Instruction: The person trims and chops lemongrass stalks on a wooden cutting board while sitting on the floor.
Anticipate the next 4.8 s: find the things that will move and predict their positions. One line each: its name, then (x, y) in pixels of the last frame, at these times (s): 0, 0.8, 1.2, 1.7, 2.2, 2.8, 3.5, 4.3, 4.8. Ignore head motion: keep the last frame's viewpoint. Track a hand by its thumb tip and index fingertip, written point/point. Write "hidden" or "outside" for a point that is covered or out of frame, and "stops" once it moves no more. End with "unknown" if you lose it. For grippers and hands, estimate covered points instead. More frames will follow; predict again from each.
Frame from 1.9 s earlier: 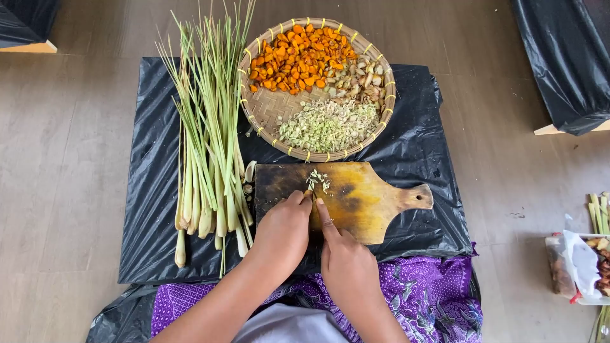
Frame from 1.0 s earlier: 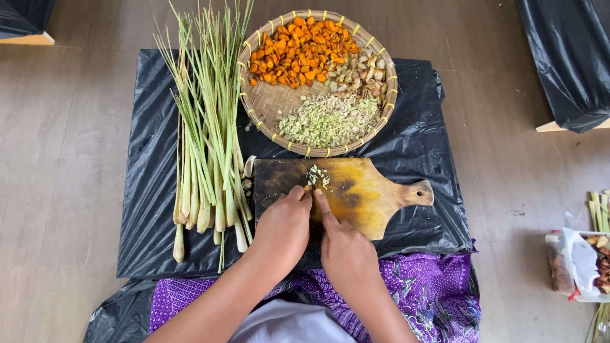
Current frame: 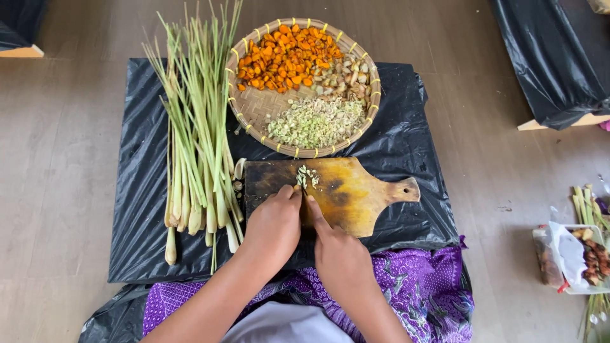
small knife with brown wooden handle: (307, 195) (302, 188) (308, 191) (327, 193) (326, 185) (317, 184) (319, 190) stops
short piece of lemongrass stalk: (298, 187) (288, 186) (291, 172) (309, 173) (302, 179) (309, 178) stops
small pile of chopped lemongrass: (307, 176) (307, 176) (307, 176) (315, 177) (322, 176) stops
left hand: (289, 214)/(298, 201) (277, 198)/(280, 190) (281, 182)/(283, 177) (298, 181)/(302, 178) (293, 189)/(297, 179) (297, 189)/(306, 177) (297, 190)/(305, 182) stops
right hand: (321, 239)/(312, 200) (314, 228)/(306, 191) (320, 233)/(313, 195) (347, 231)/(333, 195) (339, 224)/(331, 188) (329, 223)/(321, 187) (331, 230)/(324, 194) (330, 231)/(322, 194) (329, 236)/(322, 199)

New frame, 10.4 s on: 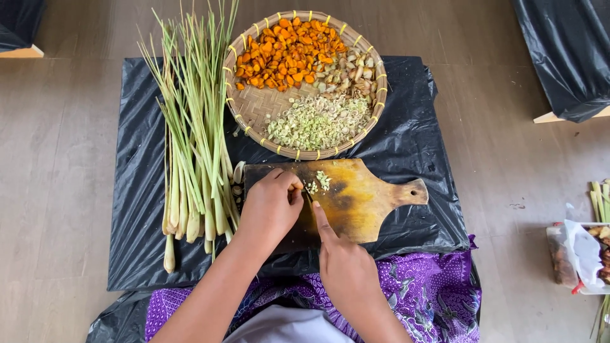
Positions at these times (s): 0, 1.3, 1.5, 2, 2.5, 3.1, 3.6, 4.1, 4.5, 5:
small knife with brown wooden handle: (313, 201) (312, 200) (309, 192) (320, 192) (320, 197) (315, 208) (320, 197) (311, 186) (315, 200) (318, 203)
short piece of lemongrass stalk: (305, 187) (301, 187) (298, 185) (297, 193) (300, 186) (302, 170) (306, 186) stops
left hand: (294, 193)/(297, 191) (292, 191)/(300, 185) (292, 193)/(298, 177) (292, 201)/(295, 182) (294, 195)/(297, 181) (297, 178)/(302, 163) (298, 193)/(302, 187) (296, 193)/(302, 185) (295, 193)/(298, 194) (295, 194)/(297, 195)
right hand: (324, 244)/(318, 206) (325, 242)/(318, 204) (322, 233)/(314, 197) (329, 235)/(323, 197) (331, 241)/(325, 202) (329, 248)/(321, 211) (333, 240)/(326, 200) (323, 227)/(315, 191) (326, 245)/(320, 207) (329, 247)/(323, 209)

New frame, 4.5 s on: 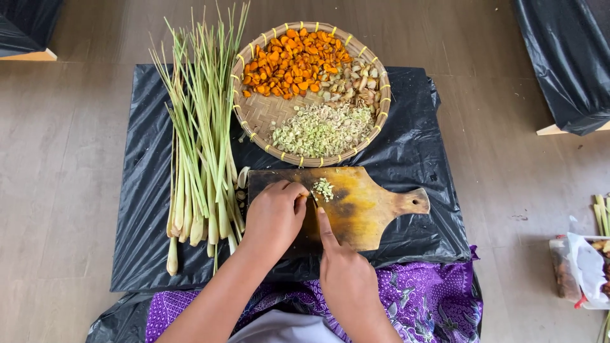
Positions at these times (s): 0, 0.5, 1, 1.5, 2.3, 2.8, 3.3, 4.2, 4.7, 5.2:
small knife with brown wooden handle: (317, 207) (320, 210) (321, 211) (321, 207) (321, 212) (315, 202) (316, 209) (316, 210) (307, 198) (311, 204)
left hand: (298, 199)/(301, 200) (298, 200)/(300, 202) (301, 202)/(302, 196) (301, 202)/(307, 200) (302, 202)/(303, 201) (300, 203)/(302, 202) (303, 202)/(300, 199) (297, 208)/(301, 209) (297, 205)/(295, 213) (296, 206)/(298, 212)
right hand: (327, 252)/(323, 214) (330, 254)/(325, 216) (334, 254)/(328, 217) (330, 249)/(326, 212) (332, 258)/(325, 218) (323, 244)/(318, 207) (325, 256)/(320, 216) (327, 253)/(321, 215) (320, 240)/(311, 206) (320, 247)/(316, 210)

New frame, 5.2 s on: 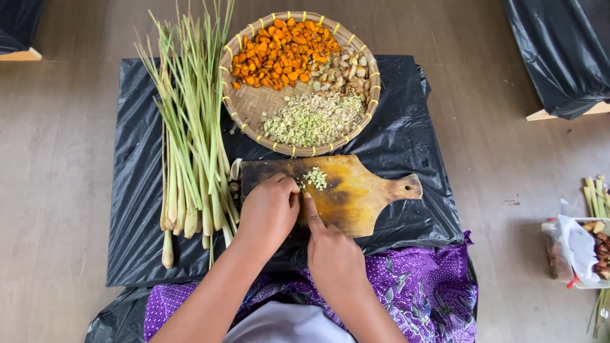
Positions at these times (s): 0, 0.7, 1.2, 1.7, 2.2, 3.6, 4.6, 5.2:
small knife with brown wooden handle: (305, 192) (308, 200) (309, 206) (305, 196) (310, 202) (314, 205) (310, 205) (316, 200)
right hand: (315, 235)/(310, 199) (319, 244)/(312, 207) (320, 253)/(313, 213) (317, 239)/(309, 202) (322, 245)/(315, 206) (327, 247)/(320, 209) (324, 247)/(316, 208) (330, 242)/(323, 201)

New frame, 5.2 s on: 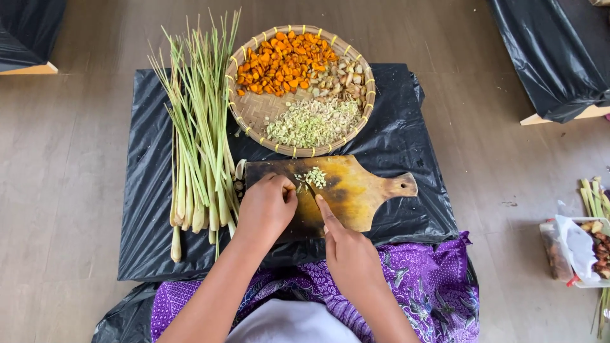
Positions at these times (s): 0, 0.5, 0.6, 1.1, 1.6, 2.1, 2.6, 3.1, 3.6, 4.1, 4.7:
small knife with brown wooden handle: (315, 195) (302, 193) (303, 200) (284, 196) (294, 203) stops
small pile of chopped lemongrass: (315, 177) (315, 177) (315, 177) (315, 177) (315, 177) (312, 180) (314, 181) (314, 178) (312, 178) (288, 118) (298, 118)
left hand: (289, 194)/(290, 196) (289, 193)/(288, 198) (290, 193)/(290, 197) (274, 171)/(281, 170) (291, 186)/(293, 170) (301, 188)/(304, 160) (304, 194)/(304, 163) (303, 188)/(306, 167) (308, 181)/(309, 179) (275, 123)/(282, 121) (272, 144)/(285, 138)
right hand: (329, 235)/(322, 197) (316, 232)/(306, 197) (317, 241)/(309, 205) (307, 229)/(283, 200) (351, 186)/(344, 159) (326, 199)/(329, 163) (325, 204)/(329, 169) (324, 193)/(325, 165) (319, 180)/(317, 174) (302, 117)/(294, 116) (319, 137)/(310, 137)

